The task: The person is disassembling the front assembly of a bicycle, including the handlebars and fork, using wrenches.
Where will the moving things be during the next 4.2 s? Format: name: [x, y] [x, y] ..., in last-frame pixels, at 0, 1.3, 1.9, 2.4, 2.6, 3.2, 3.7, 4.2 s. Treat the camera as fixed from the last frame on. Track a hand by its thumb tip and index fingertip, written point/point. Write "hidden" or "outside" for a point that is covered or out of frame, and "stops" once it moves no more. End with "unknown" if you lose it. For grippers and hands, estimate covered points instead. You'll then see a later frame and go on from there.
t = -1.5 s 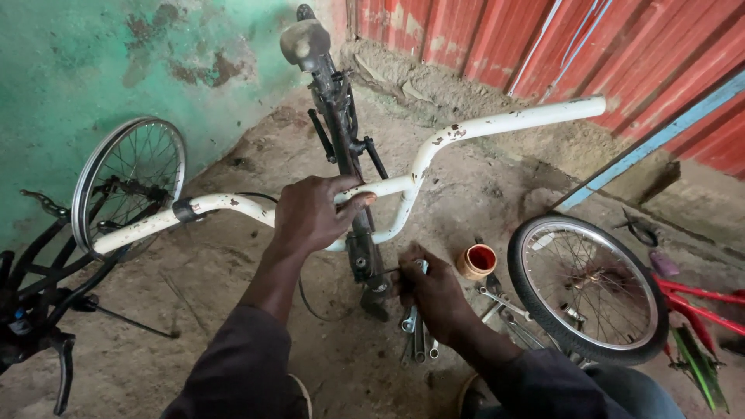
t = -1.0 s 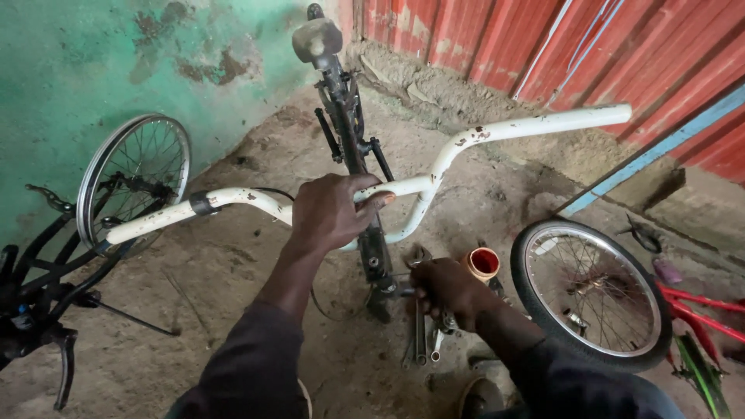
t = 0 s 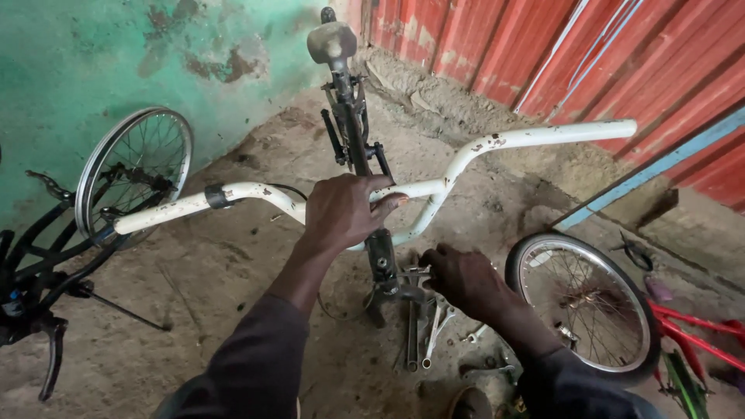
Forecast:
white handlebar with black stem: [393, 192] [406, 188] [411, 193] [403, 176] [401, 170] [404, 174] stops
black bicycle frame with saddle and fork: [357, 145] [366, 142] [363, 130] [358, 125] [359, 124] [379, 144] [396, 148] [391, 144]
left hand: [401, 196]/[389, 184] [413, 193]/[401, 185] [431, 200]/[408, 176] [413, 186]/[398, 174] [415, 176]/[408, 158] [396, 184]/[377, 172] [393, 180]/[383, 169] [398, 180]/[384, 171]
right hand: [434, 285]/[430, 264] [441, 268]/[441, 262] [446, 218]/[444, 231] [395, 263]/[397, 250] [402, 258]/[407, 242] [425, 306]/[434, 305] [414, 349]/[417, 350] [405, 347]/[407, 341]

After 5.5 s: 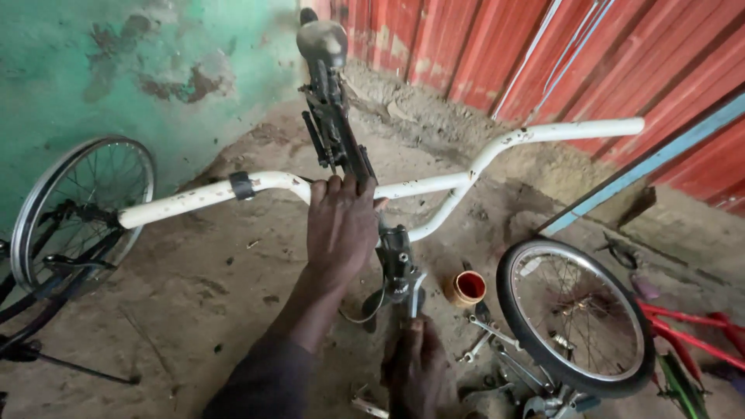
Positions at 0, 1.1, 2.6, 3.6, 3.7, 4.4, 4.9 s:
black bicycle frame with saddle and fork: [348, 145] [331, 151] [356, 151] stops
silver open-ended wrench: [414, 300] hidden [385, 292] [414, 280] [414, 281] hidden hidden
left hand: [382, 197]/[367, 186] [402, 202]/[375, 191] [393, 193]/[364, 205] [396, 196]/[364, 208] [396, 197]/[364, 210] [394, 199]/[362, 202] [399, 198]/[367, 201]
right hand: [420, 324]/[400, 326] [439, 327]/[421, 302] [386, 283]/[371, 284] [418, 282]/[399, 296] [418, 281]/[401, 298] [453, 321]/[453, 319] [431, 299]/[446, 278]

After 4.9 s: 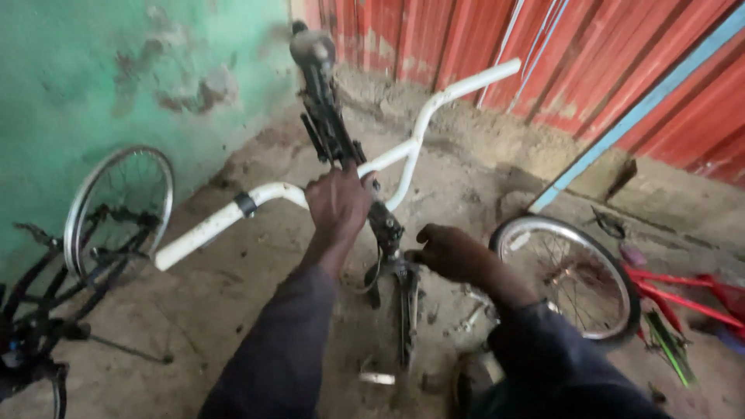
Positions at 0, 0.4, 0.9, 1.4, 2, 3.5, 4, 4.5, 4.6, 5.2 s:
white handlebar with black stem: [365, 169] [368, 176] [365, 169] [357, 171] [354, 172] [348, 168] [347, 168] [353, 171] [356, 175] [359, 166]
left hand: [374, 172]/[349, 178] [381, 205]/[370, 180] [398, 226]/[397, 224] [398, 223]/[379, 223] [387, 226]/[381, 215] [322, 172]/[326, 193] [325, 173]/[330, 194] [326, 176]/[327, 194] [327, 176]/[320, 192] [324, 171]/[327, 191]
right hand: [409, 256]/[424, 241] [398, 255]/[402, 250] [397, 254]/[401, 247] [388, 249]/[396, 244] [391, 248]/[396, 247] [384, 215]/[392, 217] [380, 214]/[384, 216] [381, 219]/[381, 217] [380, 222]/[379, 220] [388, 216]/[384, 212]

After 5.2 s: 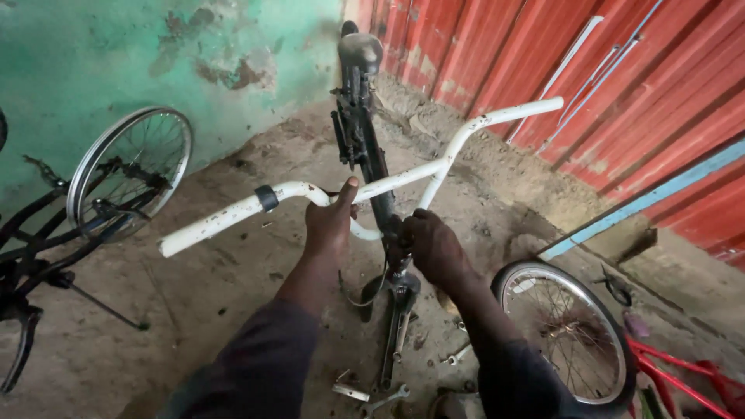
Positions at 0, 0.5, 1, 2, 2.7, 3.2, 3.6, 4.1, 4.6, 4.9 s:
black bicycle frame with saddle and fork: [371, 151] [368, 157] [352, 159] [355, 158] stops
left hand: [351, 182]/[347, 201] [348, 198]/[346, 215] [347, 188]/[343, 199] [349, 188]/[344, 200] [353, 189]/[348, 200] [351, 190]/[346, 201] [350, 190]/[346, 202] [352, 189]/[346, 201] [349, 190]/[343, 201] [362, 199]/[345, 204]
right hand: [404, 241]/[401, 237] [400, 241]/[402, 240] [390, 247]/[405, 250] [397, 245]/[406, 242] [386, 250]/[388, 240] [391, 253]/[393, 238] [389, 254]/[388, 239] [400, 246]/[406, 242] [394, 247]/[397, 242] [401, 247]/[397, 240]

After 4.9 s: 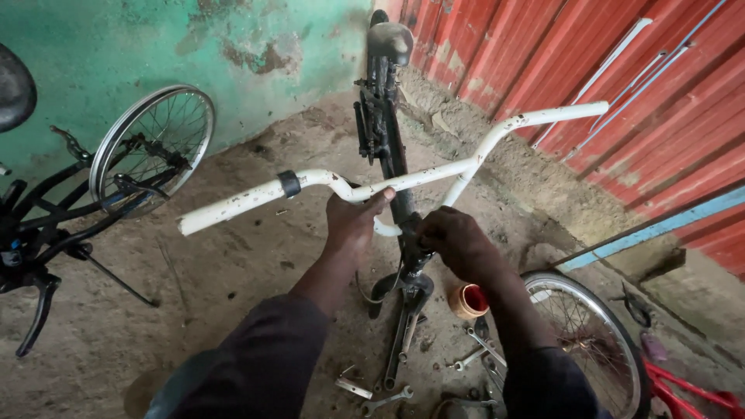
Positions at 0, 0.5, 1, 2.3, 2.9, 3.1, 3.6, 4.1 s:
black bicycle frame with saddle and fork: [392, 145] [391, 148] [393, 145] [393, 146] [399, 145] [399, 145] [399, 149] [409, 146]
right hand: [427, 243]/[423, 235] [414, 242]/[411, 237] [421, 244]/[415, 231] [442, 231]/[432, 228] [417, 249]/[430, 243] [430, 227]/[425, 238] [440, 310]/[437, 302] [410, 339]/[408, 350]

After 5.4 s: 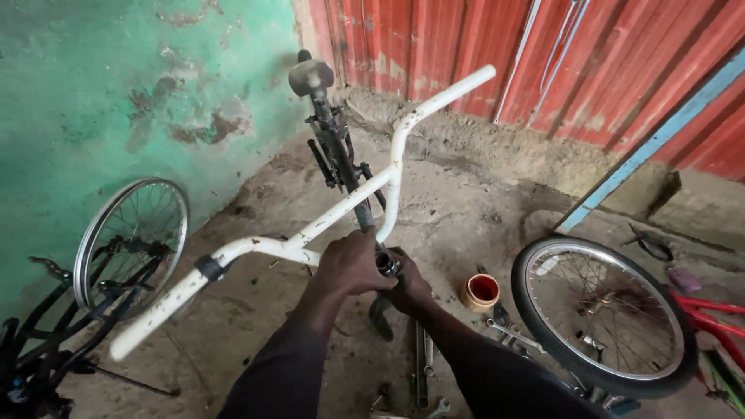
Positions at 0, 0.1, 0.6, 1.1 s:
white handlebar with black stem: [343, 207] [341, 207] [280, 220] [286, 293]
left hand: [398, 283]/[368, 236] [400, 280]/[368, 241] [334, 226]/[331, 234] [314, 266]/[310, 269]
right hand: [372, 270]/[378, 253] [374, 286]/[375, 260] [372, 271]/[381, 261] [363, 282]/[372, 260]

